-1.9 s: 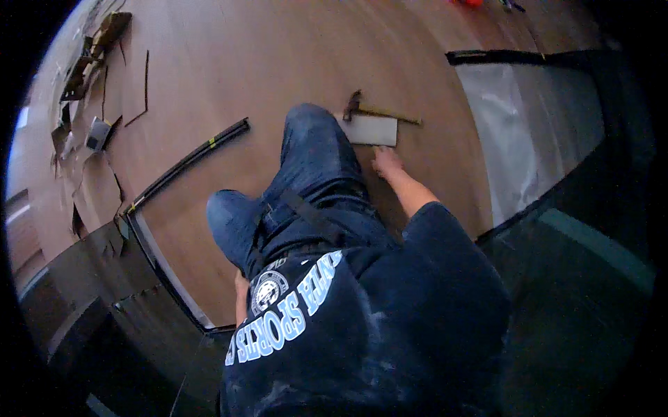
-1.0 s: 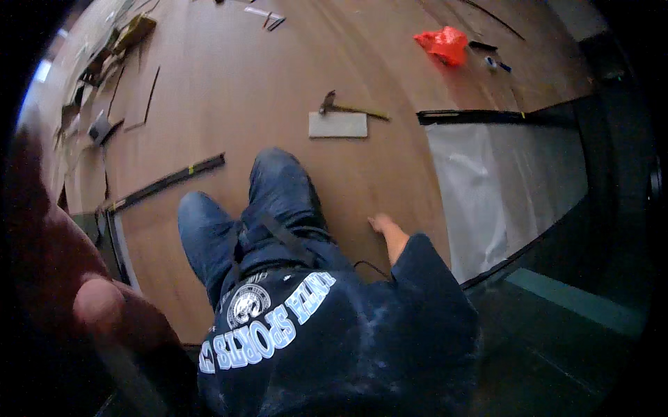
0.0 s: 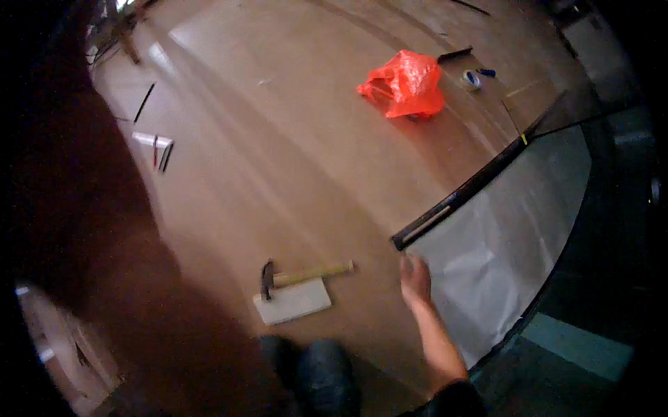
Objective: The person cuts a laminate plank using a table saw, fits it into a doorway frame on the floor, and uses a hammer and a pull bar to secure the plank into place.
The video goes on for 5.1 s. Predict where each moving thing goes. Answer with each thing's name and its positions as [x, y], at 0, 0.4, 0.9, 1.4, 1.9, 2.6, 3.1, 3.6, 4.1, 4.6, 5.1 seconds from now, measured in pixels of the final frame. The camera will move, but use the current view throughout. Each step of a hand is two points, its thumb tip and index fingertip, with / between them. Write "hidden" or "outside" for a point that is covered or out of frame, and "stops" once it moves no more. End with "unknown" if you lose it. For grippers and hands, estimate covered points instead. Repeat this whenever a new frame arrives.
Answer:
claw hammer with yellow handle: [300, 276] [300, 276] [300, 276] [300, 276] [300, 276] [300, 276] [300, 276] [326, 264] [326, 306] outside outside
black metal pull bar: [455, 54] [455, 54] [455, 54] [472, 54] [482, 107] [307, 414] outside outside [292, 414] outside outside
red plastic bag: [405, 85] [405, 85] [405, 85] [420, 76] [424, 57] stops
left hand: [249, 105]/[226, 53] [317, 133]/[307, 117] [318, 140]/[316, 122] [323, 143]/[324, 120] [334, 132]/[331, 111] [342, 414]/[342, 407] outside outside outside outside outside
right hand: [402, 266]/[411, 260] [381, 181]/[406, 173] [426, 150]/[438, 141] [462, 62]/[467, 66] [502, 130]/[493, 131] [386, 390]/[375, 381] [315, 208]/[310, 195] [330, 233]/[322, 227] [342, 231]/[345, 226] [276, 366]/[276, 363] outside

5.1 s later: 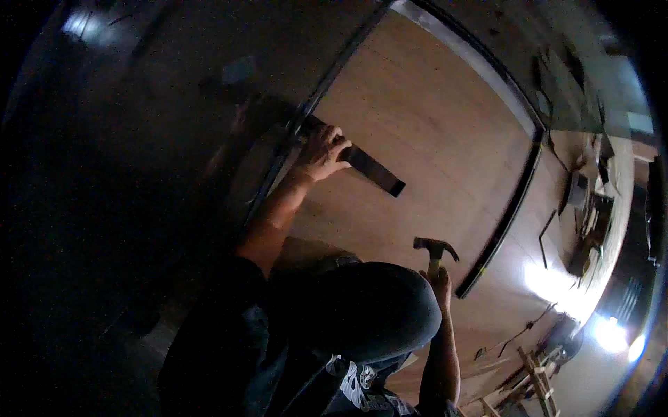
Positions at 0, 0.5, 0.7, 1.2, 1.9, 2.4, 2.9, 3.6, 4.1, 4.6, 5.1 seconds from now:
claw hammer with yellow handle: [434, 269] [366, 214] [361, 202] [371, 214] [304, 176] [302, 178] [332, 176] [322, 176] [308, 177] [362, 225] [384, 236]
black metal pull bar: [353, 155] [354, 150] [358, 151] [366, 160] [333, 154] [333, 152] [332, 151] [334, 154] [335, 154] [327, 152] [339, 152]
left hand: [344, 161]/[344, 145] [334, 147]/[339, 127] [342, 150]/[341, 128] [348, 151]/[351, 139] [308, 139]/[313, 131] [309, 137]/[313, 130] [309, 138]/[313, 130] [311, 142]/[317, 133] [313, 141]/[318, 134] [312, 147]/[317, 134] [330, 160]/[328, 143]
right hand: [420, 271]/[429, 271] [358, 221]/[362, 219] [351, 213]/[359, 210] [352, 222]/[360, 216] [310, 194]/[318, 183] [310, 194]/[321, 178] [318, 194]/[329, 178] [319, 194]/[331, 180] [316, 195]/[323, 183] [347, 234]/[358, 222] [372, 242]/[384, 235]

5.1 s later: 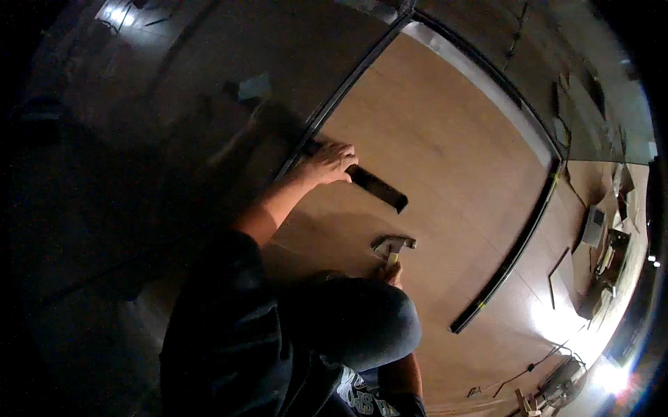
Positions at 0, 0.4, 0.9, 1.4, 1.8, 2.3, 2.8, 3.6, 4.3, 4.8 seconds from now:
claw hammer with yellow handle: [391, 263] [392, 266] [393, 268] [388, 222] [411, 165] [392, 165] [349, 161] [359, 161] [411, 214] [452, 211]
black metal pull bar: [359, 175] [382, 158] [400, 129] [391, 132] [387, 133] [389, 133] [393, 133] [396, 133] [379, 123] [365, 124]
left hand: [350, 182]/[350, 165] [395, 154]/[379, 147] [388, 115]/[388, 104] [376, 113]/[382, 95] [373, 111]/[380, 95] [372, 113]/[380, 95] [376, 114]/[383, 96] [375, 112]/[385, 95] [364, 105]/[372, 91] [354, 104]/[352, 100]
right hand: [380, 269]/[394, 264] [378, 274]/[396, 267] [376, 270]/[390, 269] [377, 228]/[391, 218] [402, 152]/[409, 155] [380, 162]/[386, 170] [352, 170]/[363, 169] [354, 174]/[367, 165] [404, 225]/[412, 221] [447, 220]/[460, 209]

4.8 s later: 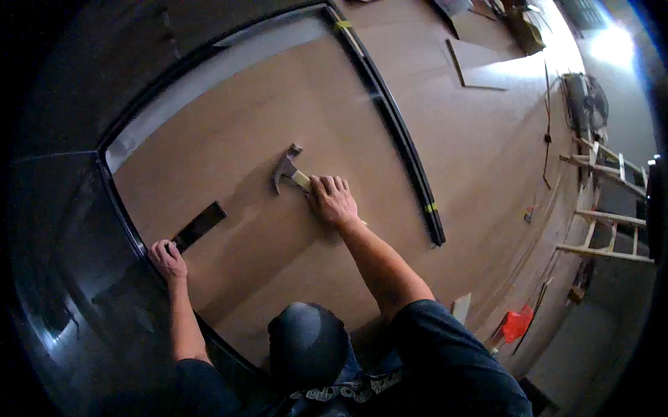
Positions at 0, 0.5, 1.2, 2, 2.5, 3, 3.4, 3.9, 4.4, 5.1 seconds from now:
claw hammer with yellow handle: [310, 187] [334, 196] [338, 188] [340, 198] [300, 209] [240, 196] [239, 199] [240, 204] [361, 218] [342, 219]
black metal pull bar: [191, 234] [201, 245] [193, 214] [160, 179] [166, 202] [166, 211] [170, 209] [171, 203] [185, 186] [180, 178]
left hand: [170, 240]/[166, 238] [191, 239]/[189, 241] [190, 193]/[188, 203] [161, 170]/[152, 165] [165, 186]/[158, 185] [172, 195]/[166, 195] [180, 196]/[172, 197] [177, 192]/[173, 190] [162, 196]/[157, 194] [303, 147]/[301, 128]
right hand: [316, 197]/[313, 176] [341, 204]/[346, 187] [346, 198]/[353, 181] [349, 197]/[358, 183] [308, 206]/[320, 200] [226, 196]/[244, 192] [226, 201]/[244, 199] [243, 207]/[255, 201] [351, 224]/[355, 215] [359, 203]/[362, 193]

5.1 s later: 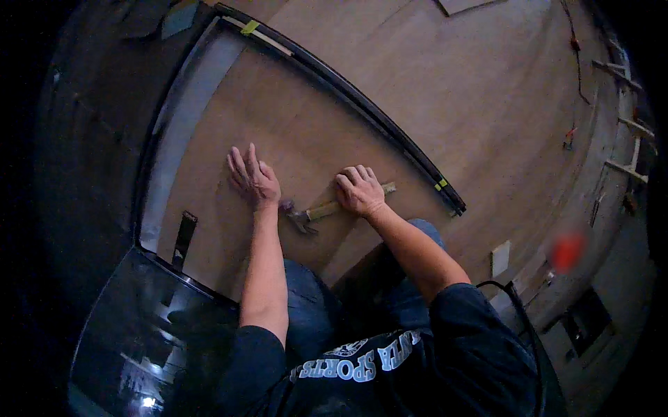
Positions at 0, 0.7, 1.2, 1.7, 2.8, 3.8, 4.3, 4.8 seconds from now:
claw hammer with yellow handle: [330, 207] [330, 214] [329, 213] [320, 198] [288, 186] [331, 204] [368, 196] [297, 231]
left hand: [261, 163]/[250, 147] [260, 159]/[248, 143] [260, 159]/[250, 141] [239, 199]/[236, 187] [252, 325]/[251, 316] [231, 264]/[226, 257] [180, 233]/[174, 228] [189, 234]/[184, 228]
right hand: [340, 187]/[339, 178] [339, 201]/[337, 187] [343, 203]/[336, 187] [363, 183]/[361, 168] [407, 251]/[406, 243] [368, 206]/[360, 189] [339, 180]/[328, 163] [202, 220]/[180, 218]

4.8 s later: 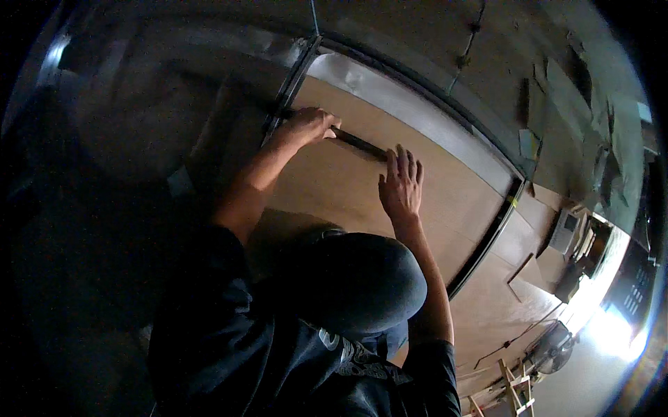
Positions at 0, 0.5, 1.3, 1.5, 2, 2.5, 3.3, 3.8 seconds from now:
claw hammer with yellow handle: [420, 280] [412, 251] [412, 251] [412, 251] [413, 252] [378, 194] [372, 182] [365, 210]
black metal pull bar: [344, 137] [379, 172] [341, 151] [344, 156] [340, 153] stops
left hand: [333, 134]/[335, 124] [338, 86]/[340, 81] [365, 105]/[367, 91] [365, 115]/[370, 99] [356, 117]/[365, 92] [355, 114]/[363, 89] [357, 115]/[369, 91] [349, 120]/[367, 99]
right hand: [385, 175]/[390, 151] [374, 208]/[376, 210] [323, 199]/[323, 194] [366, 217]/[367, 221] [403, 271]/[414, 260] [373, 200]/[379, 193] [362, 178]/[370, 176] [337, 212]/[335, 203]

